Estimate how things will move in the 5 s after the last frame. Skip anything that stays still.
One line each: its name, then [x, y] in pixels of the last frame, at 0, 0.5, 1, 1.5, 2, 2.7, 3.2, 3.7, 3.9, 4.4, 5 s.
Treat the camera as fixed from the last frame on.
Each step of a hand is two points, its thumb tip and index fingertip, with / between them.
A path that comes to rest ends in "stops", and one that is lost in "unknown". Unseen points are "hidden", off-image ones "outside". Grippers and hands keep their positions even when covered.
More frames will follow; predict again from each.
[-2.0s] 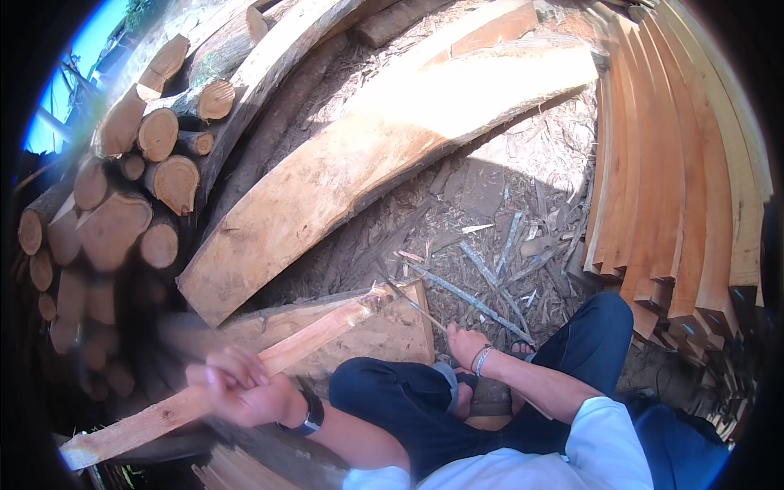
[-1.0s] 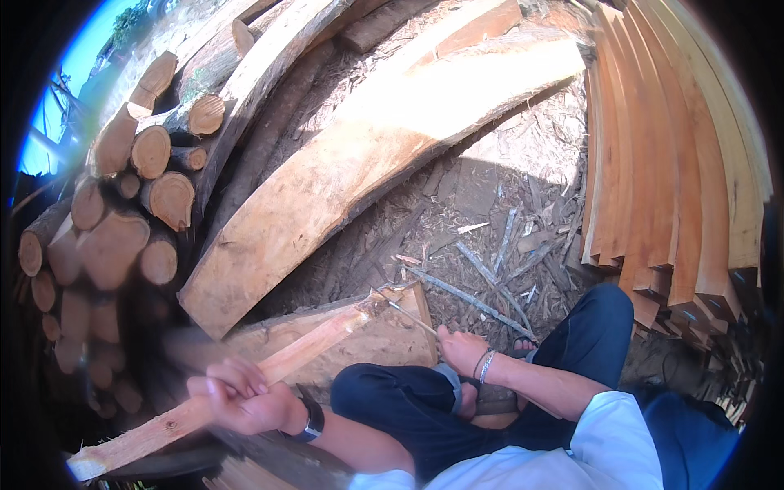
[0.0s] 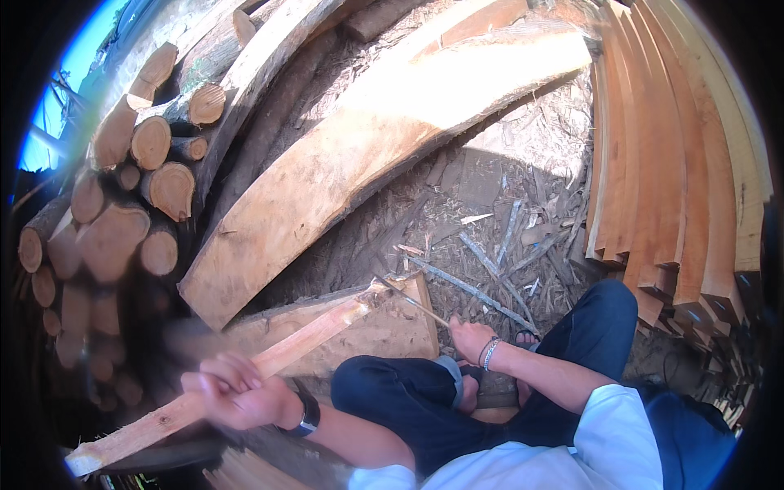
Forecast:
long peeled wooden stick: [257, 367] [258, 369] [246, 379] [254, 372] [250, 375] [249, 376] [253, 375] [258, 369] stops
long-handled blade tool: [443, 322] [463, 319] [446, 316] [456, 318] [443, 321] [432, 321] [432, 320] [447, 317] [447, 317] [439, 319] [449, 323]
left hand: [200, 378]/[219, 385] [202, 378]/[221, 386] [205, 376]/[221, 383] [211, 371]/[227, 376] [207, 372]/[224, 379] [208, 373]/[223, 379] [206, 375]/[224, 381] [208, 373]/[225, 380] [205, 373]/[224, 379] [202, 376]/[222, 383] [181, 383]/[203, 395]
right hand: [456, 337]/[459, 331] [470, 331]/[473, 325] [456, 328]/[459, 322] [465, 330]/[467, 321] [456, 337]/[459, 328] [441, 333]/[449, 325] [446, 337]/[451, 327] [456, 329]/[461, 322] [454, 328]/[461, 321] stops

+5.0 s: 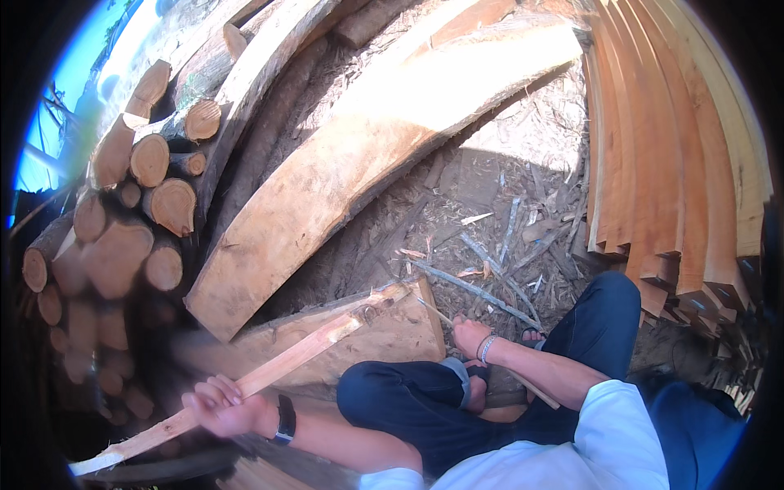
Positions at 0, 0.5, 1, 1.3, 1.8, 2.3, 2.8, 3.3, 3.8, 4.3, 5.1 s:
long peeled wooden stick: [260, 379] [261, 377] [261, 376] [262, 376] [263, 377] [271, 373] [278, 373] [249, 388] [249, 387] [250, 386] [255, 390]
long-handled blade tool: [452, 325] [456, 321] [454, 324] [455, 322] [452, 324] [441, 328] [448, 328] [436, 330] [441, 329] stops
left hand: [189, 395]/[210, 406] [189, 396]/[211, 406] [191, 394]/[213, 406] [190, 395]/[212, 405] [189, 398]/[211, 409] [196, 392]/[214, 401] [208, 385]/[227, 394] [197, 398]/[213, 406] [199, 399]/[216, 408] [202, 402]/[217, 408] [203, 411]/[217, 416]

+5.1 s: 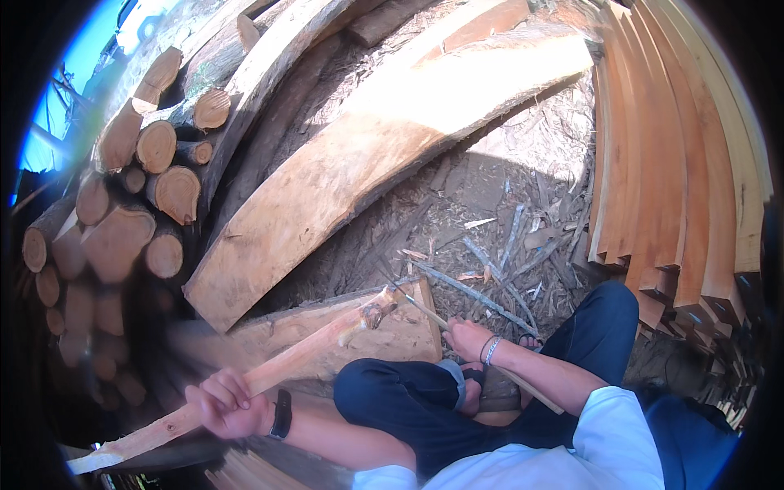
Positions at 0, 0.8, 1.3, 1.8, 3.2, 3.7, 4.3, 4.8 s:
long peeled wooden stick: [255, 381] [267, 378] [267, 374] [263, 378] [267, 375] [272, 370] [265, 372] [263, 376]
long-handled blade tool: [445, 326] [445, 323] [447, 325] [439, 322] [441, 321] [462, 321] [444, 327] [445, 325]
right hand: [447, 336]/[457, 332] [444, 337]/[453, 332] [448, 335]/[455, 331] [452, 335]/[456, 329] [455, 337]/[457, 327] stops

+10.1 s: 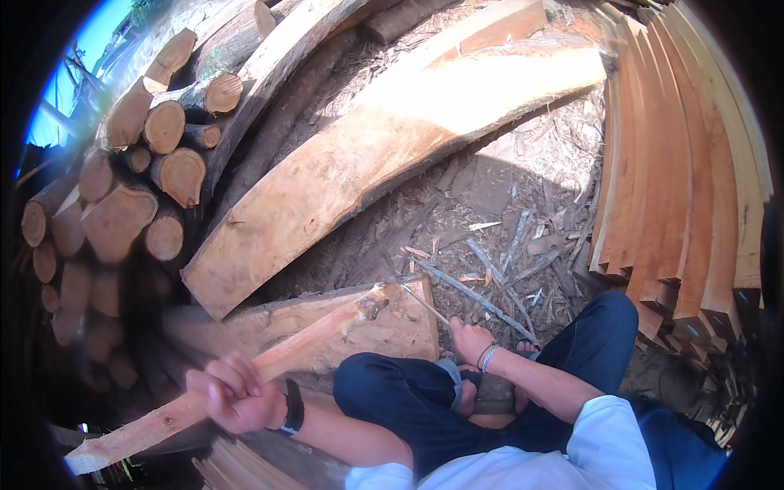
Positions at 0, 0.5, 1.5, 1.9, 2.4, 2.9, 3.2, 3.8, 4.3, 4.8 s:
long-handled blade tool: [447, 322] [432, 336] [432, 335] [437, 335] [433, 331] [426, 337] [450, 330] [433, 332] [438, 336] [452, 332]
left hand: [208, 384]/[221, 392] [207, 386]/[218, 392] [203, 382]/[212, 389] [203, 385]/[215, 392] [202, 380]/[213, 388] [201, 383]/[211, 391] [205, 378]/[215, 386] [200, 382]/[212, 388] [194, 388]/[207, 394] [191, 389]/[207, 399]
right hand: [458, 337]/[461, 329] [454, 347]/[454, 341] [443, 346]/[452, 339] [454, 349]/[457, 340] [451, 346]/[455, 337] [446, 349]/[450, 342] [454, 343]/[460, 334] [447, 343]/[453, 336] [443, 346]/[452, 343] [449, 344]/[458, 340]

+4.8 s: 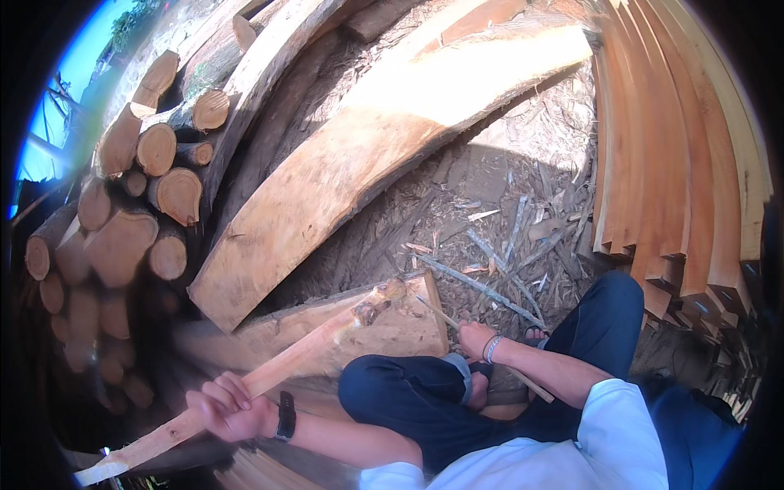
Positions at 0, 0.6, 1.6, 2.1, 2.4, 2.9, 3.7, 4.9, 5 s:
long peeled wooden stick: [260, 380] [267, 377] [274, 381] stops

